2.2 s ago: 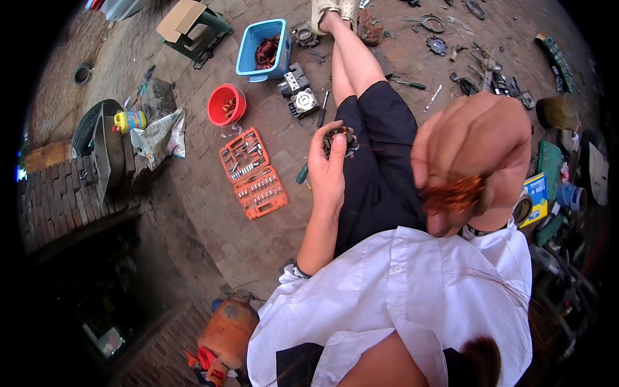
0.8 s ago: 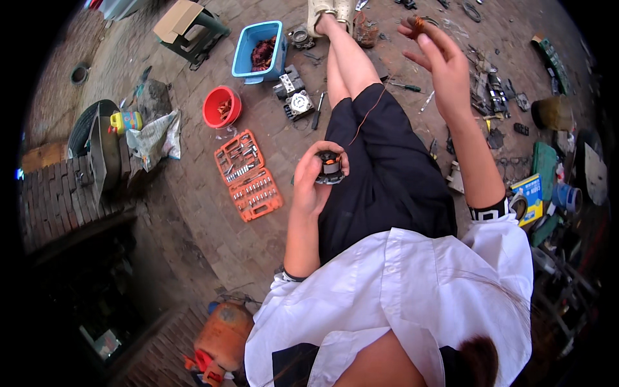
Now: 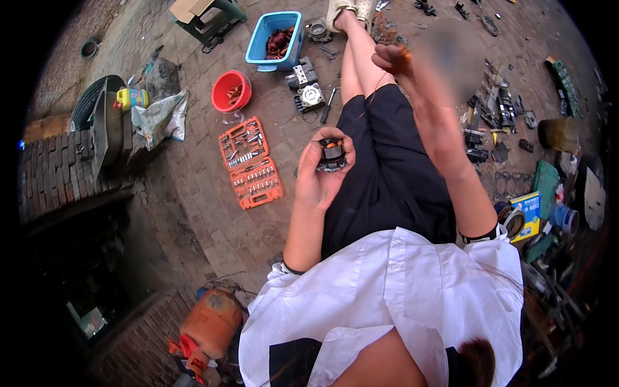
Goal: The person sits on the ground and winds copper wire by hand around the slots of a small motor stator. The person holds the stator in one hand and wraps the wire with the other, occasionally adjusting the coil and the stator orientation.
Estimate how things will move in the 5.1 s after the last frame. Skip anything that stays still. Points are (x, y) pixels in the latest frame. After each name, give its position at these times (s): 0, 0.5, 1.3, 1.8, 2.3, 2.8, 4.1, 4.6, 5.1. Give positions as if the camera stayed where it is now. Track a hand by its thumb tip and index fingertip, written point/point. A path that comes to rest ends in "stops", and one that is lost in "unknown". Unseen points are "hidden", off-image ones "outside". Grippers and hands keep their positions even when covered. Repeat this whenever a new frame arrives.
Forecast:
small metal motor stator: (332, 155) (330, 153) (354, 156) (364, 164) (362, 163) (362, 159) (361, 154) (333, 142) (349, 145)
coil of copper wire: (399, 58) (386, 163) (375, 193) (419, 188) (410, 194) (399, 200) (381, 94) (421, 116) (372, 117)
left hand: (308, 143)/(338, 134) (305, 139)/(334, 132) (339, 132)/(365, 142) (345, 136)/(373, 146) (346, 136)/(371, 147) (347, 135)/(371, 141) (352, 149)/(360, 135) (313, 138)/(339, 125) (347, 145)/(342, 127)
right hand: (428, 119)/(394, 60) (375, 180)/(393, 166) (376, 212)/(387, 195) (404, 207)/(427, 190) (379, 233)/(402, 213) (424, 208)/(409, 202) (467, 83)/(374, 86) (493, 118)/(424, 107) (513, 124)/(374, 100)

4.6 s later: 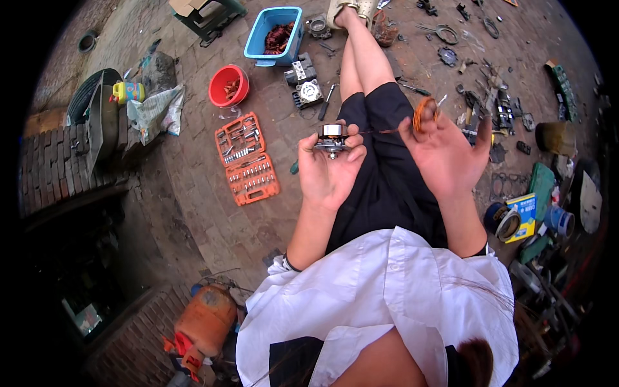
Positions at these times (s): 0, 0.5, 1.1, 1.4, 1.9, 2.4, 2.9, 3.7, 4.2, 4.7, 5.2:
small metal motor stator: (334, 139) (350, 142) (329, 142) (334, 137) (336, 143) (335, 143) (334, 137) (338, 141) (361, 156) (318, 150) (337, 139)
coil of copper wire: (425, 115) (379, 114) (441, 75) (429, 148) (424, 117) (462, 119) (420, 190) (440, 201) (460, 14) (425, 122) (432, 162)
left hand: (314, 134)/(340, 122) (348, 142)/(343, 124) (314, 138)/(334, 125) (320, 132)/(335, 121) (314, 131)/(339, 126) (316, 136)/(341, 128) (314, 130)/(340, 121) (325, 132)/(342, 126) (368, 156)/(361, 137) (301, 151)/(316, 129) (326, 136)/(332, 122)
right hand: (496, 120)/(428, 107) (518, 127)/(382, 97) (515, 94)/(445, 61) (532, 156)/(433, 135) (537, 147)/(429, 110) (535, 141)/(465, 104) (526, 183)/(429, 174) (547, 223)/(444, 198) (557, 80)/(467, 18) (423, 151)/(429, 123) (502, 166)/(442, 152)

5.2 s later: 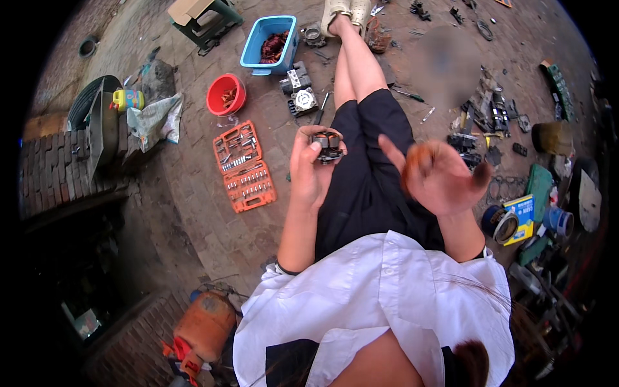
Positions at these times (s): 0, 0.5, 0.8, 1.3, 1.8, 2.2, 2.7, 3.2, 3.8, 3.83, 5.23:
small metal motor stator: (327, 147) (331, 153) (338, 150) (336, 154) (323, 146) (332, 153) (337, 160) (324, 146) (347, 160) (346, 163) (333, 150)
coil of copper wire: (416, 166) (367, 126) (372, 179) (370, 110) (354, 131) (360, 161) (378, 159) (367, 177) (387, 122) (393, 122) hidden
left hand: (316, 144)/(323, 131) (324, 150)/(328, 136) (339, 149)/(333, 134) (328, 153)/(335, 136) (319, 148)/(315, 130) (342, 155)/(325, 136) (339, 165)/(336, 142) (310, 141)/(319, 129) (344, 155)/(344, 142) (341, 157)/(346, 145) (323, 142)/(331, 137)
right hand: (488, 168)/(426, 156) (374, 153)/(373, 130) (365, 196)/(378, 184) (410, 143)/(375, 100) (357, 169)/(358, 132) (360, 177)/(367, 163) (378, 149)/(376, 161) (364, 174)/(369, 177) (386, 126)/(383, 137) (394, 114)/(390, 128) (372, 201)/(387, 199)

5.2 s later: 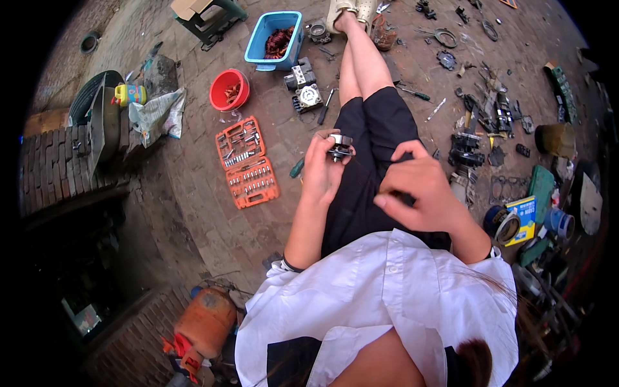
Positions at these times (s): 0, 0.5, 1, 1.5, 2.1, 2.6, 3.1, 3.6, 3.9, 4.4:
small metal motor stator: (339, 147) (346, 149) (349, 145) (351, 154) (365, 155) (331, 143) (326, 149) (327, 146) (351, 149) (353, 143)
coil of copper wire: hidden hidden hidden (350, 196) (360, 133) (439, 144) (445, 163) (401, 249) hidden hidden
left hand: (330, 139)/(338, 133) (353, 148)/(347, 138) (346, 136)/(346, 133) (345, 142)/(350, 138) (363, 148)/(360, 136) (315, 136)/(335, 130) (309, 138)/(336, 132) (315, 135)/(336, 131) (343, 145)/(347, 132) (352, 138)/(350, 128)
right hand: (380, 199)/(395, 197) (401, 132)/(416, 131) (360, 204)/(373, 197) (362, 204)/(363, 196) (384, 154)/(357, 118) (451, 125)/(442, 141) (445, 145)/(450, 165) (385, 254)/(405, 246) (403, 249)/(422, 242) (390, 240)/(418, 230)

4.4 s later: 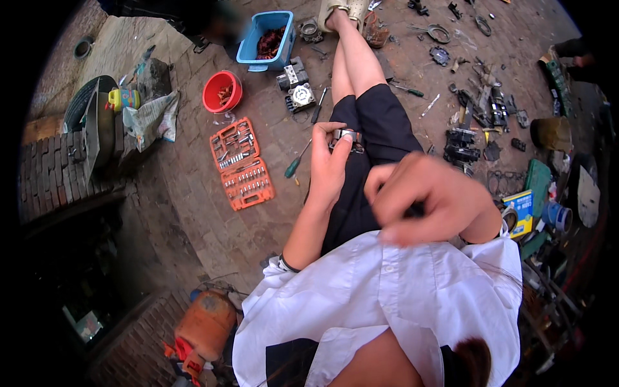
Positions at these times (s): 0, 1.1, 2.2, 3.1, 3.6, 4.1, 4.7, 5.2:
small metal motor stator: (346, 141) (294, 134) (320, 139) (315, 152) (340, 167) (348, 171) (347, 157) (343, 158)
coil of copper wire: hidden (452, 170) hidden (399, 102) (385, 162) (382, 172) (376, 150) (374, 150)
left hand: (345, 136)/(343, 126) (277, 132)/(293, 122) (306, 129)/(327, 127) (296, 145)/(316, 135) (349, 171)/(356, 151) (367, 185)/(369, 162) (368, 162)/(365, 152) (368, 169)/(366, 134)
right hand: (384, 238)/(413, 227) (446, 147)/(453, 168) (436, 228)/(433, 235) (403, 130)/(401, 105) (393, 170)/(385, 165) (385, 184)/(381, 178) (390, 148)/(372, 143) (386, 148)/(367, 143)

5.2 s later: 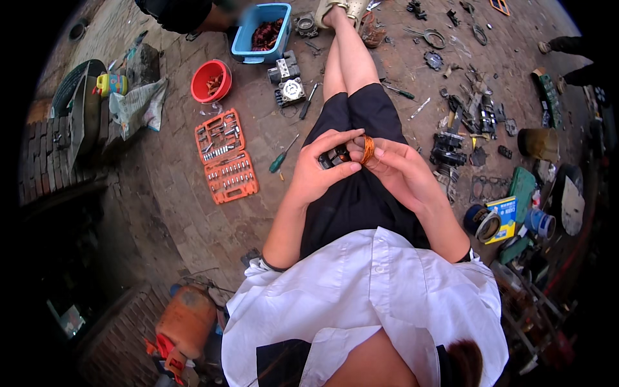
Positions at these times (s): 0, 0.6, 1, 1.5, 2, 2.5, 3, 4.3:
small metal motor stator: (334, 157) (347, 153) (317, 149) (309, 132) (334, 150) (343, 153) stops
coil of copper wire: (367, 150) (373, 148) (379, 154) (375, 174) (350, 225) (401, 182) (417, 172) (363, 107)
left hand: (359, 169)/(358, 133) (364, 166)/(366, 135) (321, 136)/(328, 131) (298, 116)/(315, 117) (325, 134)/(349, 133) (331, 139)/(350, 132) (325, 132)/(354, 133) (357, 154)/(355, 135)
right hand: (379, 148)/(359, 142) (387, 143)/(370, 140) (386, 155)/(376, 157) (385, 177)/(376, 182) (363, 224)/(361, 226) (424, 170)/(409, 186) (440, 153)/(430, 173) (395, 96)/(368, 105)

